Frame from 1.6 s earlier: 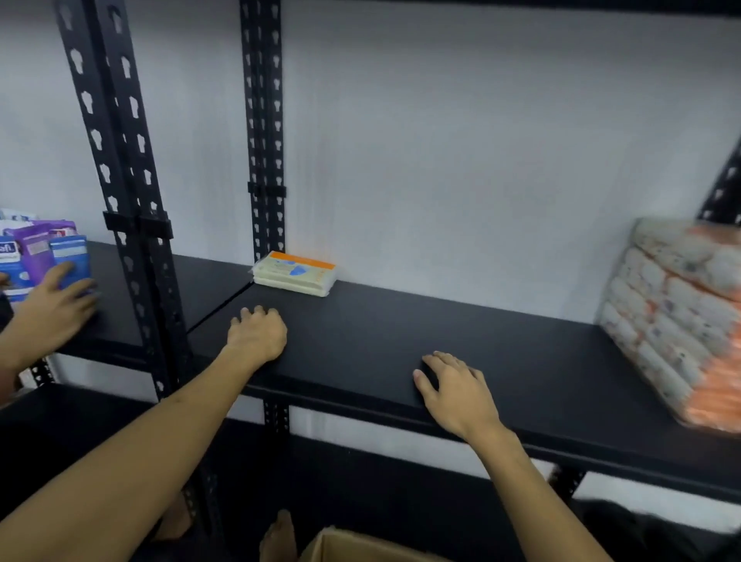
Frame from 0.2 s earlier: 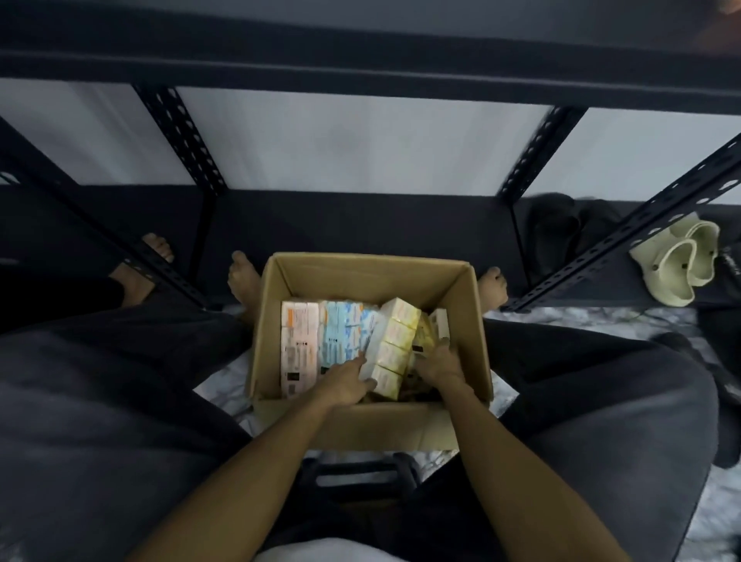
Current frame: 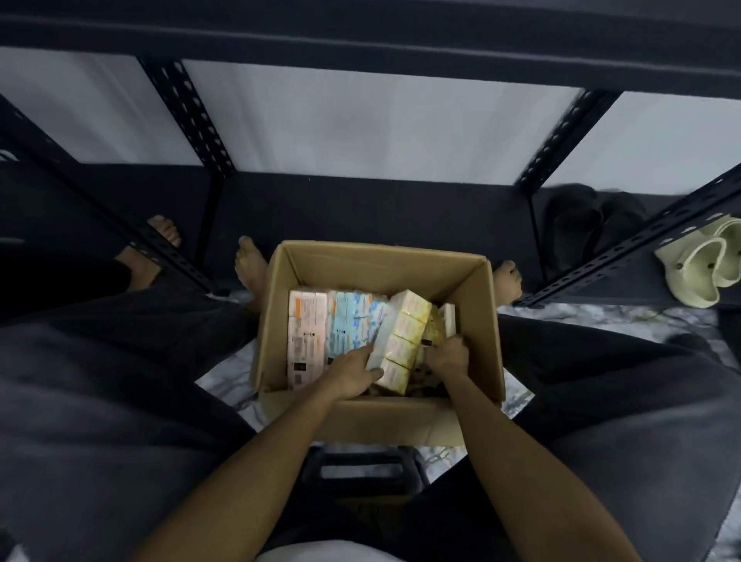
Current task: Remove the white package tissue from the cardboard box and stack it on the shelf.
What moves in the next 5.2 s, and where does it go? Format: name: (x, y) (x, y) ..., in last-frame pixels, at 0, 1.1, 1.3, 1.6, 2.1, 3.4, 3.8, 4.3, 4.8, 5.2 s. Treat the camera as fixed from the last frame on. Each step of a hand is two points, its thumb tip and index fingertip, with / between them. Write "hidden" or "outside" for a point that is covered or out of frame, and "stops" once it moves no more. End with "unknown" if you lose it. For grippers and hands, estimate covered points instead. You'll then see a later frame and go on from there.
white tissue pack with orange stripe: (449, 324) (438, 339) (420, 339) (370, 335) (383, 265) outside outside outside outside outside
yellow tissue multipack: (399, 341) (397, 339) (396, 348) (405, 309) (405, 309) hidden hidden hidden hidden hidden
left hand: (381, 368)/(371, 343) (378, 361)/(375, 356) (385, 337)/(383, 341) (358, 314)/(362, 319) (329, 240)/(329, 238) outside outside outside outside outside
right hand: (426, 348)/(454, 342) (435, 340)/(434, 336) (411, 331)/(415, 329) (382, 336)/(383, 326) (422, 257)/(440, 240) outside outside outside outside outside

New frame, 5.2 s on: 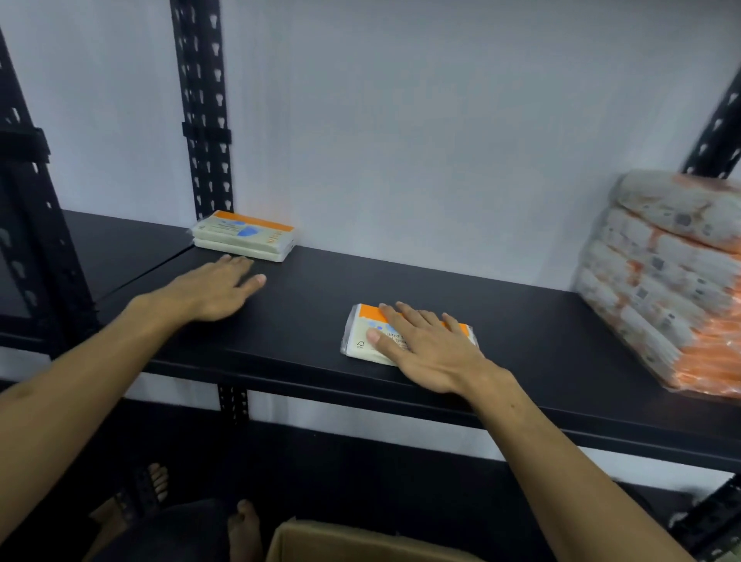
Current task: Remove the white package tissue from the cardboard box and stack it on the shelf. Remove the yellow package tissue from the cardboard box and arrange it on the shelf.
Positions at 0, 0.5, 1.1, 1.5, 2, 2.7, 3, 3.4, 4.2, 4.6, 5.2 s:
white tissue pack with orange stripe: (405, 337) (321, 294) (263, 216) (240, 218) stops
left hand: (262, 277)/(246, 258) (238, 285)/(224, 264) (240, 283)/(224, 261) (240, 282)/(224, 260) (239, 282)/(225, 260) (239, 283)/(225, 260) (240, 283)/(226, 260) (240, 283)/(225, 261) (238, 284)/(216, 279) (314, 367)/(289, 327) outside
right hand: (375, 333)/(383, 302) (284, 301)/(304, 268) (229, 211)/(257, 195) (202, 213)/(238, 212) (241, 237)/(250, 219) (246, 235)/(265, 215) (252, 249)/(269, 218) (245, 248)/(266, 215) (337, 311)/(344, 323) (379, 368)/(387, 345) outside/(452, 561)

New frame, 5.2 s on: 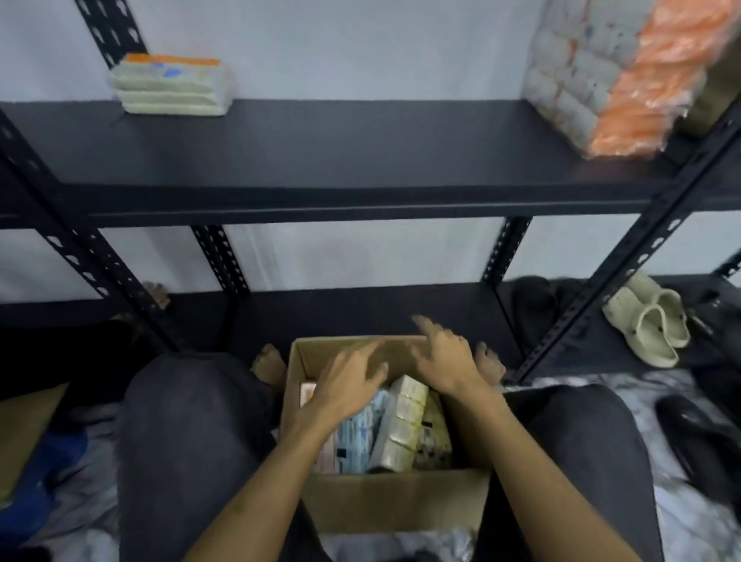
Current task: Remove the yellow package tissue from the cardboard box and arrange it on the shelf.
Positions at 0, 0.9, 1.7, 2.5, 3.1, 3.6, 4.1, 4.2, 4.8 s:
yellow tissue multipack: (399, 424) (399, 424) (399, 424) (403, 422) (369, 368) (298, 245) (286, 138) (293, 139) (302, 134)
yellow tissue multipack: (433, 432) (433, 432) (428, 415) (431, 420) (426, 398) (450, 304) (477, 125) (466, 126) (454, 126)
left hand: (386, 365)/(381, 338) (385, 462)/(374, 454) (342, 421)/(323, 391) (400, 455)/(387, 436) (323, 375)/(334, 367) (210, 232)/(229, 237) (223, 82)/(234, 99) (237, 89)/(247, 107) (330, 69)/(313, 96)
right hand: (409, 346)/(417, 320) (405, 454)/(417, 440) (404, 426)/(419, 417) (416, 435)/(439, 441) (453, 394)/(451, 392) (535, 282)/(497, 278) (555, 74)/(536, 87) (537, 89)/(524, 99) (445, 72)/(454, 83)

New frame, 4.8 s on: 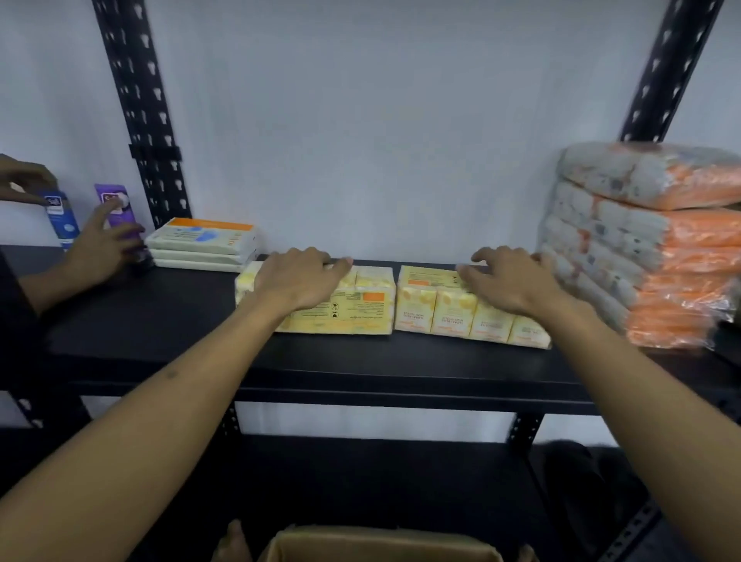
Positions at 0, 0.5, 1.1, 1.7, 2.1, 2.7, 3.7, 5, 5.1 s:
yellow tissue multipack: (316, 301) (318, 292) (320, 301) (319, 301) (318, 294) (319, 305) (320, 305) (336, 260) (351, 255)
left hand: (349, 253)/(331, 269) (346, 276)/(331, 270) (325, 265)/(320, 270) (342, 269)/(325, 269) (333, 269)/(321, 264) (331, 303)/(318, 284) (359, 262)/(339, 286) (381, 217)/(382, 188) (377, 201)/(361, 173)
right hand: (462, 261)/(471, 266) (469, 273)/(485, 283) (474, 304)/(491, 294) (452, 253)/(466, 262) (458, 258)/(465, 281) (469, 262)/(484, 290) (462, 264)/(470, 287) stops

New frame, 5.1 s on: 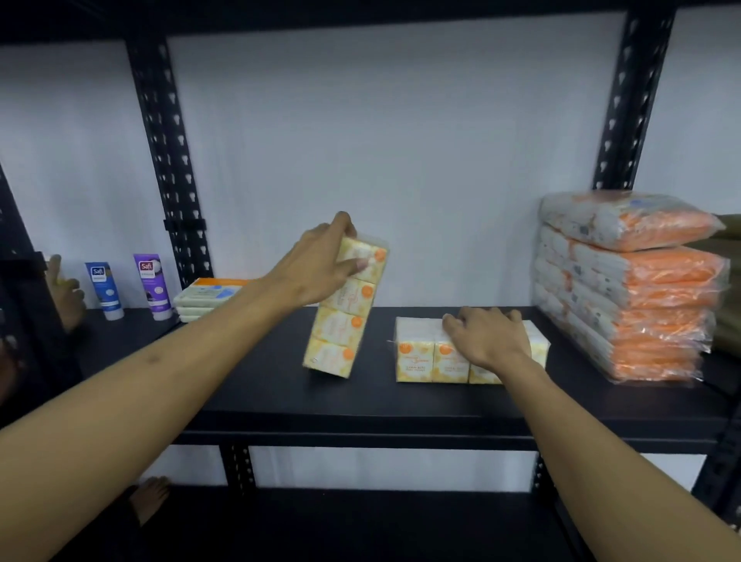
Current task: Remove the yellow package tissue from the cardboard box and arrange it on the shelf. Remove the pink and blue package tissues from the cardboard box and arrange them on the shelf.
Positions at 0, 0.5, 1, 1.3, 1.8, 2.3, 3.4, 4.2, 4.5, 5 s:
yellow tissue multipack: (346, 307) (333, 310) (323, 346) (326, 347) (334, 326) (338, 305) stops
yellow tissue multipack: (470, 351) (471, 351) (472, 351) (470, 350) (454, 324) (440, 302) stops
left hand: (366, 260)/(352, 238) (340, 284)/(345, 237) (301, 353)/(271, 326) (347, 358)/(330, 302) (359, 334)/(350, 299) (360, 310)/(352, 283) (377, 348)/(373, 336) outside/(374, 548) outside outside
right hand: (452, 311)/(464, 333) (452, 313)/(462, 328) (452, 312)/(462, 335) (428, 355)/(453, 327) (417, 339)/(428, 300) (408, 315)/(417, 281) (408, 347)/(420, 347) (413, 553)/(421, 506) outside outside

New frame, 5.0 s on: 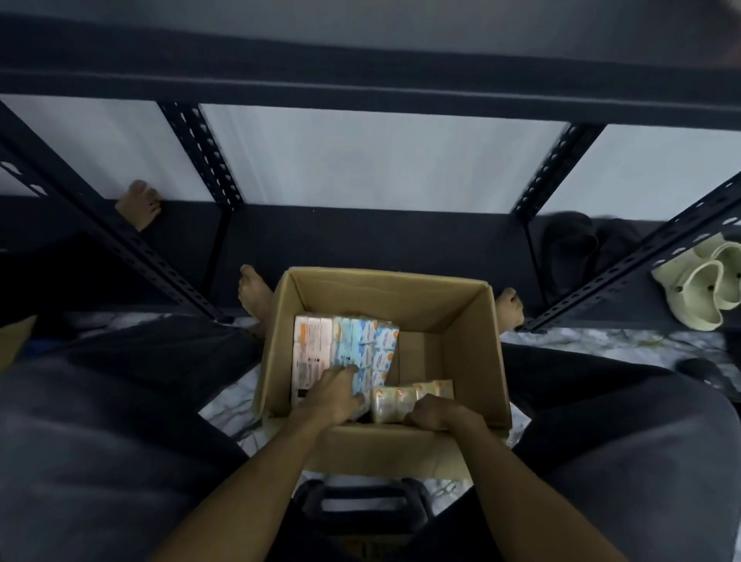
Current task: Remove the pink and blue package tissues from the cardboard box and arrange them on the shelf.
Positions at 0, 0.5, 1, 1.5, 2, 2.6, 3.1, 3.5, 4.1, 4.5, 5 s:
pink tissue multipack: (311, 355) (311, 355) (317, 365) (335, 360) (350, 364) (335, 305) outside outside outside outside outside
blue tissue multipack: (352, 351) (352, 351) (354, 362) (388, 378) (396, 394) (419, 347) (623, 76) outside outside outside outside
left hand: (362, 392)/(357, 366) (342, 359)/(333, 325) (313, 336)/(325, 316) (346, 348)/(344, 314) (371, 370)/(352, 334) (350, 255)/(344, 281) outside outside outside outside outside
right hand: (401, 417)/(416, 416) (396, 390)/(397, 384) (358, 340)/(365, 312) (424, 372)/(435, 374) (397, 384)/(415, 368) (442, 326)/(436, 335) (701, 22)/(633, 69) outside outside outside outside

